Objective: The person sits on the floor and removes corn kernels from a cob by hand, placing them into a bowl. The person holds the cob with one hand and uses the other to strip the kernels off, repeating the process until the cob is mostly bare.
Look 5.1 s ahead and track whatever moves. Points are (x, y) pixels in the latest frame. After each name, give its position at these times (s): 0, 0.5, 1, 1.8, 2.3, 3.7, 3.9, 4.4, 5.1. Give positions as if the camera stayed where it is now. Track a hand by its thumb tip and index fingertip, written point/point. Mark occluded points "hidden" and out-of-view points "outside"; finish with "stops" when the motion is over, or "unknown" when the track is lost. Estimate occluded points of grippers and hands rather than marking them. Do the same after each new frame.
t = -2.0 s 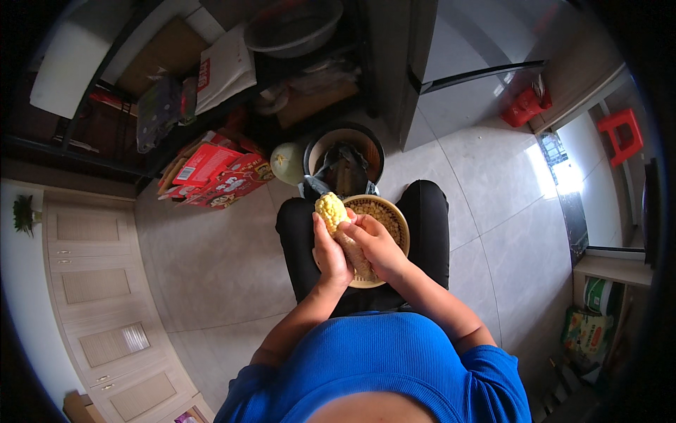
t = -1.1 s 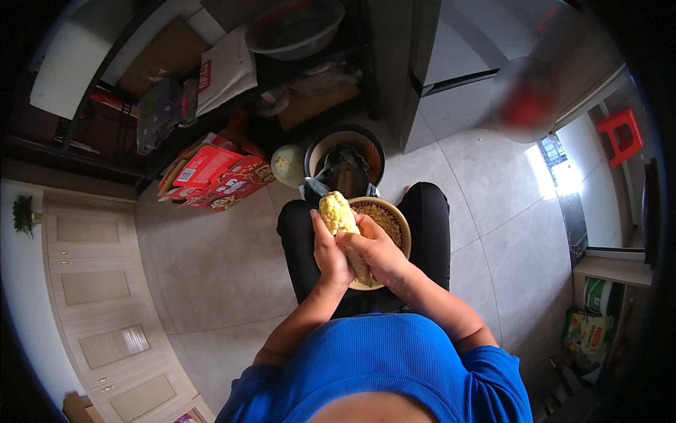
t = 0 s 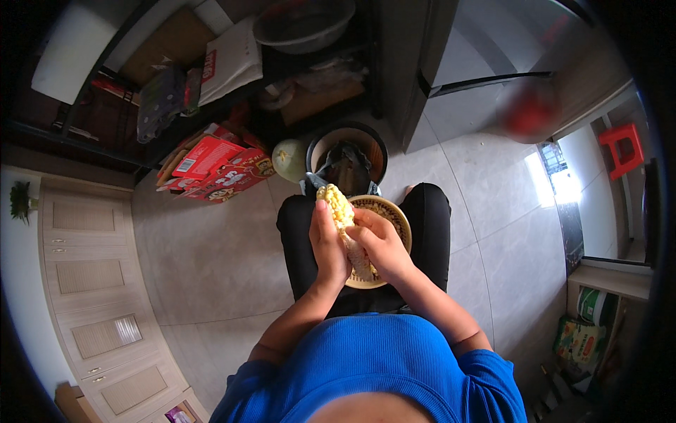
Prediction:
left hand: (316, 204)/(340, 200) (314, 203)/(337, 198) (326, 197)/(331, 196) (334, 190)/(337, 192) (337, 192)/(334, 196) (315, 194)/(349, 193) (316, 194)/(346, 194) (332, 203)/(344, 198) (329, 194)/(337, 191)
right hand: (348, 227)/(342, 211) (350, 227)/(339, 215) (348, 223)/(345, 213) (354, 219)/(347, 211) (350, 226)/(345, 214) (368, 238)/(365, 233) (369, 228)/(370, 220) (361, 233)/(359, 205) (346, 227)/(346, 195)

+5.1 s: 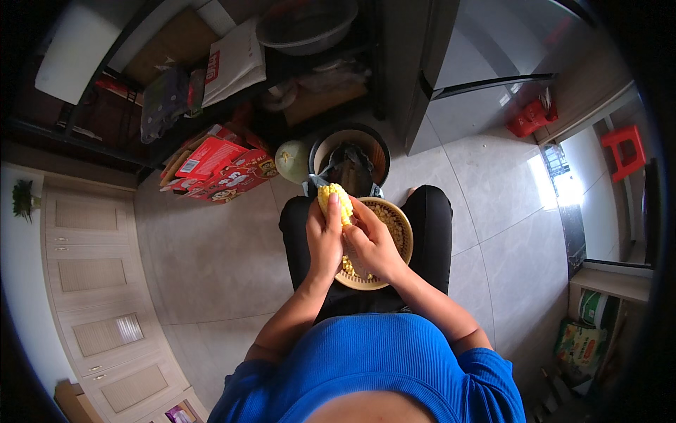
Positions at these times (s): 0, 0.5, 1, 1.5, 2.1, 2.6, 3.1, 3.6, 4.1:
left hand: (332, 196)/(339, 193) (335, 186)/(338, 181) (338, 183)/(338, 183) (341, 183)/(337, 188) (346, 185)/(339, 189) (348, 184)/(338, 187) unknown
right hand: (348, 229)/(348, 197) (346, 212)/(343, 187) (356, 219)/(347, 193) (355, 224)/(349, 201) (357, 223)/(349, 200) (354, 217)/(346, 196) (357, 219)/(348, 198) (366, 212)/(350, 199) (350, 230)/(349, 218)

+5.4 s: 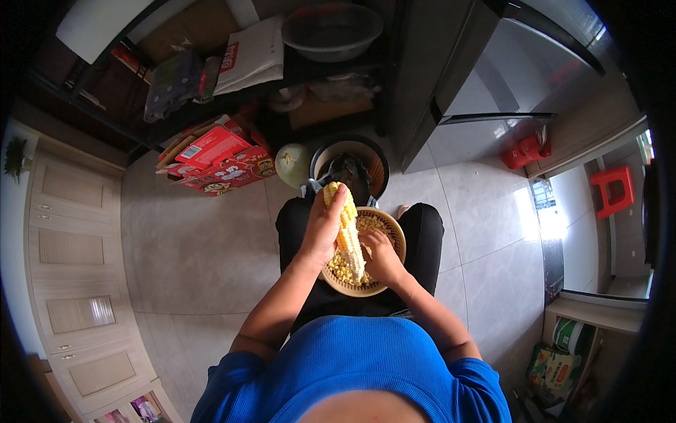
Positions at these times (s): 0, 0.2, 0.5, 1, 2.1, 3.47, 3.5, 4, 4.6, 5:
left hand: (340, 188)/(344, 189) (343, 190)/(344, 188) (347, 191)/(344, 187) (347, 188)/(343, 186) (341, 184)/(344, 185) (341, 185)/(346, 180) (342, 186)/(346, 180) (338, 183)/(345, 181) (319, 183)/(342, 191) (325, 190)/(348, 197)
right hand: (360, 245)/(358, 238) (357, 234)/(357, 212) (351, 233)/(353, 200) (354, 231)/(350, 205) (356, 225)/(350, 203) (357, 221)/(346, 200) (357, 221)/(345, 200) (352, 225)/(345, 201) (357, 244)/(353, 241) (359, 225)/(359, 198)

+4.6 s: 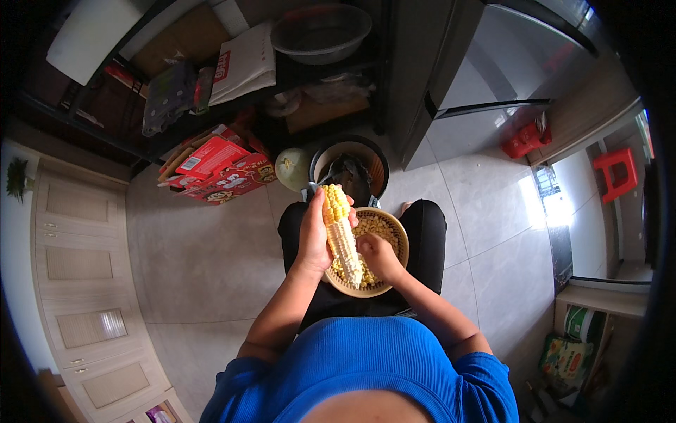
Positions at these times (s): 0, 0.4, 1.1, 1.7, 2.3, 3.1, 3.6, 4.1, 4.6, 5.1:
partly shelled corn cob: (341, 234) (350, 235) (351, 232) (350, 232) (357, 243) (358, 239) (357, 237) stops
left hand: (318, 187)/(342, 193) (323, 193)/(348, 199) (333, 192)/(345, 194) (335, 190)/(342, 192) (357, 209)/(352, 207) (355, 204)/(355, 203) (356, 202)/(354, 201) (353, 200)/(356, 199) (356, 200)/(354, 194) (352, 196)/(354, 194)
right hand: (361, 244)/(357, 242) (360, 227)/(359, 199) (354, 230)/(351, 194) (350, 228)/(352, 196) (369, 235)/(364, 230) (364, 237)/(366, 230) (363, 233)/(365, 230) (366, 233)/(365, 228) (362, 233)/(368, 222) (365, 231)/(366, 219)

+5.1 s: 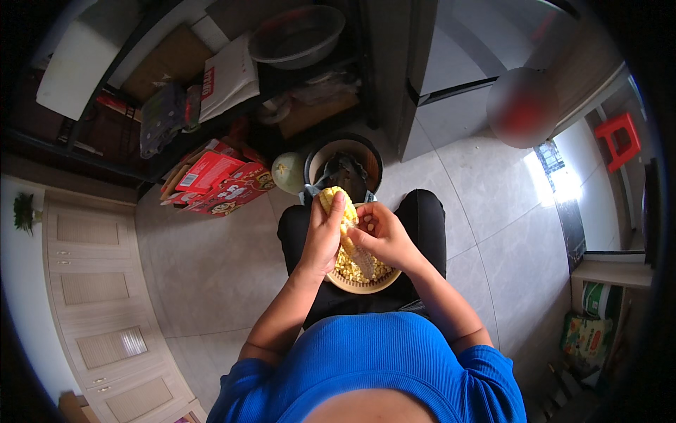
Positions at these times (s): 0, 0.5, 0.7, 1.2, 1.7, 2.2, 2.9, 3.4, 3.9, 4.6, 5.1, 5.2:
left hand: (335, 194)/(340, 192) (336, 200)/(340, 197) (335, 200)/(340, 196) (333, 199)/(340, 194) (331, 199)/(341, 194) (331, 201)/(341, 194) (310, 199)/(329, 188) (312, 199)/(327, 189) (313, 200)/(322, 191) (309, 196)/(322, 190) (306, 195)/(333, 194) (306, 197)/(334, 195)

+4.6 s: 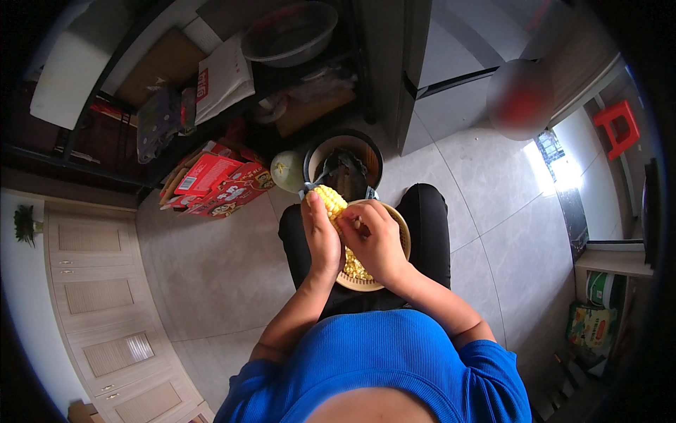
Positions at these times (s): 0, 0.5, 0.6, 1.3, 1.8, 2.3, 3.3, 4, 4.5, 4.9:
partly shelled corn cob: (341, 224) (344, 233) (345, 233) (343, 230) (343, 231) (342, 236) (349, 234) (347, 230) (347, 231) (352, 237)
left hand: (309, 195)/(322, 188) (306, 194)/(334, 192) (306, 196)/(334, 193) (299, 197)/(330, 190) (299, 196)/(329, 192) (303, 200)/(329, 195) (314, 196)/(337, 191) (310, 197)/(330, 192) (311, 197)/(330, 194) (324, 202)/(338, 202)
right hand: (343, 224)/(349, 215) (350, 222)/(351, 220) (347, 224)/(351, 220) (342, 223)/(348, 215) (348, 224)/(349, 219) (358, 233)/(355, 214) (342, 215)/(341, 193) (340, 223)/(344, 199) (350, 217)/(353, 203) (351, 219)/(348, 209)

